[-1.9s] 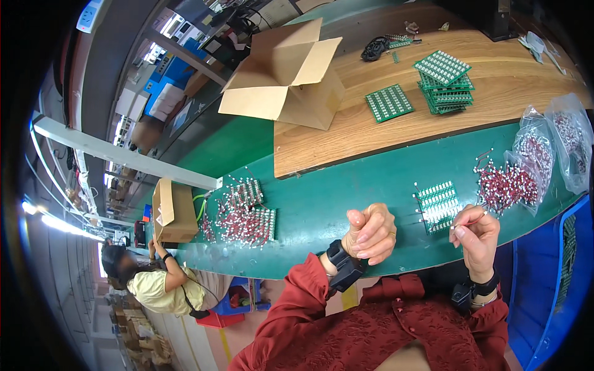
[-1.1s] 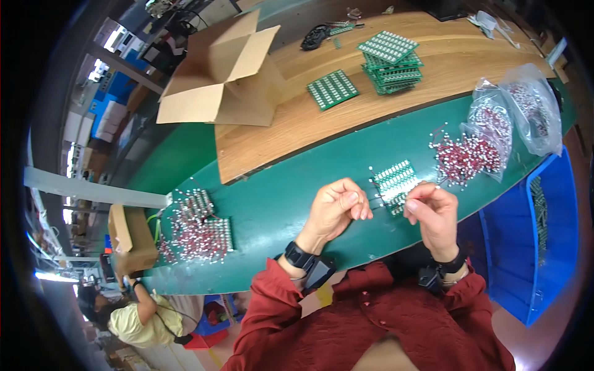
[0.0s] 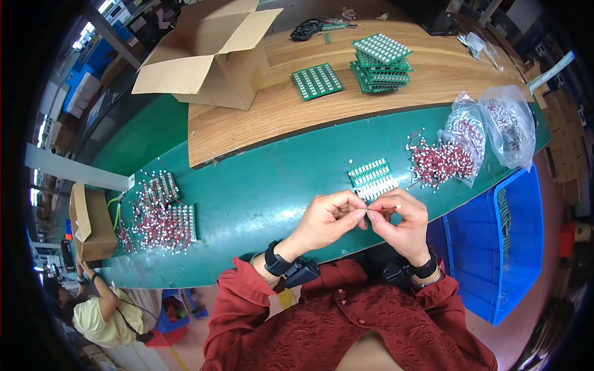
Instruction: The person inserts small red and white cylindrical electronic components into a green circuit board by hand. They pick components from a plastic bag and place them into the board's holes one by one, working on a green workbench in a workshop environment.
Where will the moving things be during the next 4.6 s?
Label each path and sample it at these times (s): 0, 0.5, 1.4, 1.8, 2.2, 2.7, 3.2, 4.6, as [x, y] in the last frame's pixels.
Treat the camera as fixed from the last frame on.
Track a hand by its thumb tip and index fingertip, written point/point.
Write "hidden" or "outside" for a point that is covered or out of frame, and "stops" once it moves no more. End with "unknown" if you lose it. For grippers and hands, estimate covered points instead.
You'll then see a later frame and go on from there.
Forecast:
green circuit board with white sockets: [373, 182] [373, 182] [374, 192] [373, 196] [372, 199] [374, 200] stops
red wire with white connectors: [381, 210] [394, 191] [389, 175] [389, 179] [386, 178] [387, 177] [398, 179] [379, 183]
left hand: [362, 214]/[364, 212] [359, 199]/[363, 194] [358, 186]/[362, 179] [359, 187]/[361, 181] [360, 187]/[362, 182] [361, 190]/[363, 184] [370, 206]/[377, 192] [360, 195]/[363, 193]
right hand: [370, 213]/[373, 209] [382, 198]/[385, 194] [379, 181]/[381, 179] [380, 182]/[381, 179] [379, 181]/[382, 179] [379, 182]/[380, 181] [383, 186]/[386, 185] [378, 184]/[381, 183]

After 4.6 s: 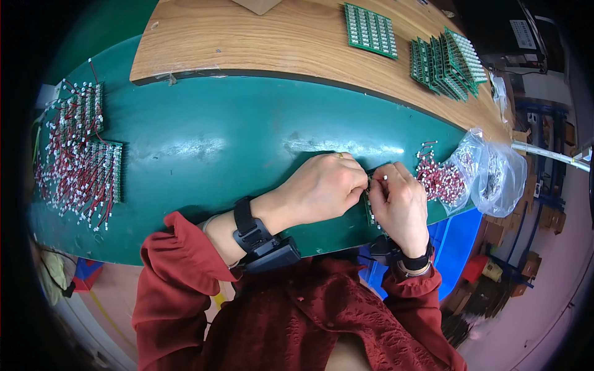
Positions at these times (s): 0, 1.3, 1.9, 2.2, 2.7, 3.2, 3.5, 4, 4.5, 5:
green circuit board with white sockets: [370, 204] [395, 217] [394, 221] [394, 221] [398, 224] [393, 224] [393, 224] [393, 224] [393, 224] [387, 222]
red wire with white connectors: [376, 179] [376, 231] [376, 231] [376, 231] hidden hidden hidden hidden hidden hidden
red wire with white connectors: hidden hidden [421, 209] [422, 206] [416, 203] [407, 204] [406, 204] [405, 216] [409, 211] [396, 212]
left hand: [356, 188]/[359, 187] [363, 214]/[370, 212] [364, 214]/[371, 214] [364, 214]/[371, 213] [377, 229]/[388, 224] [383, 210]/[385, 202] [384, 211]/[386, 207] [386, 212]/[388, 209] [381, 220]/[386, 215] [362, 228]/[376, 225]
right hand: [377, 182]/[382, 182] [416, 216]/[418, 212] [426, 205]/[425, 203] [426, 207]/[425, 202] [412, 204]/[406, 200] [397, 207]/[396, 205] [394, 210]/[395, 206] [393, 217]/[396, 208] [398, 211]/[401, 209] [389, 209]/[394, 208]

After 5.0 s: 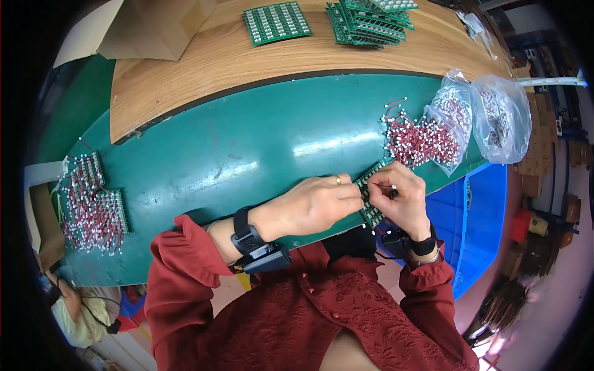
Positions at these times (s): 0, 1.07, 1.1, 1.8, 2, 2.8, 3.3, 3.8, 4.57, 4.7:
red wire with white connectors: [381, 186] [361, 189] [357, 190] hidden hidden hidden hidden hidden hidden hidden
red wire with white connectors: hidden hidden hidden hidden [415, 163] [420, 166] [414, 182] [417, 185] [383, 189] [383, 189]
left hand: [345, 212]/[358, 205] [343, 218]/[348, 212] [342, 218]/[345, 213] [336, 208]/[354, 203] [335, 208]/[353, 204] [337, 208]/[354, 204] stops
right hand: [373, 185]/[375, 182] [368, 192]/[367, 188] [367, 194]/[366, 190] [413, 161]/[421, 156] [416, 166]/[420, 162] [419, 164]/[420, 159] [408, 182]/[409, 177] [405, 186]/[406, 182] [377, 185]/[377, 180] [376, 185]/[377, 181]

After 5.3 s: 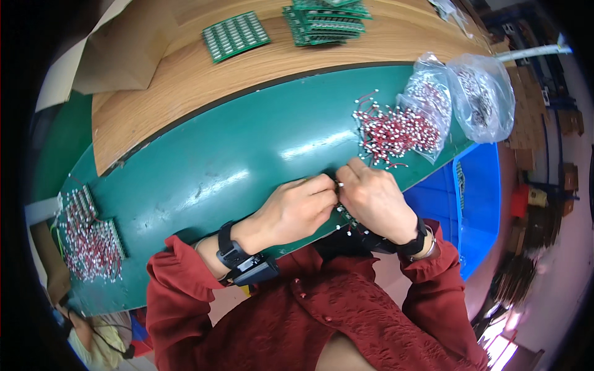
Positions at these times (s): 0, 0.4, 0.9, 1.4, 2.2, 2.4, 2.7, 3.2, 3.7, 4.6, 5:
green circuit board with white sockets: [343, 204] [349, 199] [355, 193] [356, 194] [362, 194] [361, 194] [360, 194] [354, 200] [354, 202] [343, 200] [350, 173]
red wire with white connectors: hidden hidden hidden [400, 154] [387, 170] [385, 167] [390, 168] [361, 179] [358, 177] [337, 176] [336, 186]
left hand: [328, 208]/[331, 203] [320, 206]/[327, 201] [321, 203]/[326, 200] [323, 202]/[329, 201] [331, 203]/[344, 193] [331, 203]/[343, 194] [330, 205]/[345, 196] [331, 209]/[345, 199] [334, 209]/[345, 200] [326, 206]/[340, 199] [321, 205]/[333, 198]
right hand: [348, 188]/[349, 184] [335, 188]/[337, 183] [413, 172]/[414, 164] [403, 162]/[404, 156] [381, 170]/[380, 166] [383, 169]/[384, 166] [382, 176]/[382, 172] [362, 180]/[364, 176] [361, 177]/[364, 175] [348, 183]/[350, 177] [338, 190]/[338, 178]

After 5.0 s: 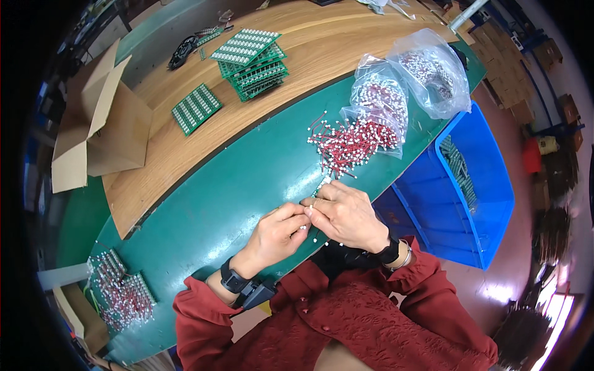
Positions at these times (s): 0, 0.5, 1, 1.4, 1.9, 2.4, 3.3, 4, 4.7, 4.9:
green circuit board with white sockets: [321, 193] [337, 209] [335, 209] [336, 208] [335, 209] [332, 210] [329, 213] [330, 215] [324, 223] [327, 217]
red wire with white connectors: hidden hidden hidden [375, 163] [366, 178] [351, 178] [340, 189] [335, 191] [314, 202] [321, 195]
left hand: [305, 228]/[311, 219] [305, 226]/[315, 218] [307, 226]/[315, 218] [308, 227]/[316, 219] [309, 229]/[317, 218] [314, 225]/[315, 201] [316, 224]/[320, 213] [316, 224]/[321, 214] [313, 225]/[316, 217] [311, 224]/[316, 215]
right hand: [311, 211]/[311, 200] [359, 177]/[360, 173] [379, 175]/[376, 173] [378, 167]/[377, 161] [361, 180]/[361, 176] [345, 186]/[342, 184] [334, 192]/[332, 191] [334, 193]/[331, 191] [329, 202]/[327, 200] [329, 198]/[328, 195]

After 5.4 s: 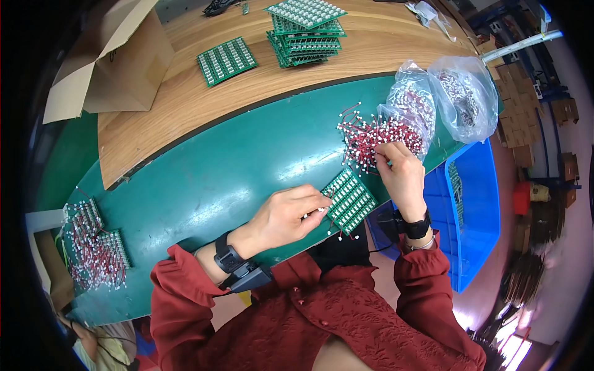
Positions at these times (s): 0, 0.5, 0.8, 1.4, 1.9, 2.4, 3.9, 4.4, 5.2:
red wire with white connectors: hidden [387, 163] [385, 170] [379, 171] [364, 177] [357, 182] hidden hidden hidden
right hand: [381, 156]/[379, 151] [390, 165]/[389, 157] [385, 171]/[381, 167] [374, 175]/[375, 174] [356, 182]/[356, 178] [352, 182]/[350, 180] [383, 166]/[383, 159] [384, 164]/[384, 157] [392, 160]/[405, 120]

